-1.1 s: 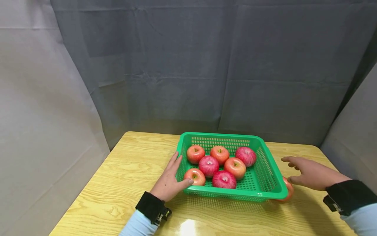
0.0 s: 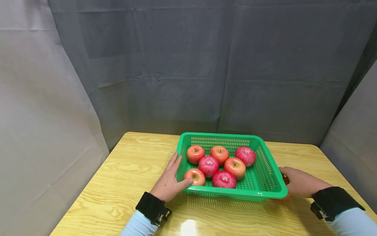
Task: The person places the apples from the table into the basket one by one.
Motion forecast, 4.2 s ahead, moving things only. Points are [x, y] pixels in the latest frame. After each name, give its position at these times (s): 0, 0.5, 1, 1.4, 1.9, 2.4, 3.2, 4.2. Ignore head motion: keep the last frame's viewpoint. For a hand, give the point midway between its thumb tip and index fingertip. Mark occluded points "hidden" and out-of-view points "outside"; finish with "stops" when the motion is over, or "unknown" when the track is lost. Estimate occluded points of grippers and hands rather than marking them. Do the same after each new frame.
orange-red apple: [285, 189] [285, 189] [286, 187] [293, 182] [294, 166] [271, 165] [254, 175] [252, 180]
right hand: [273, 183] [277, 182] [279, 181] [291, 177] [294, 165] [271, 165] [253, 174] [251, 177]

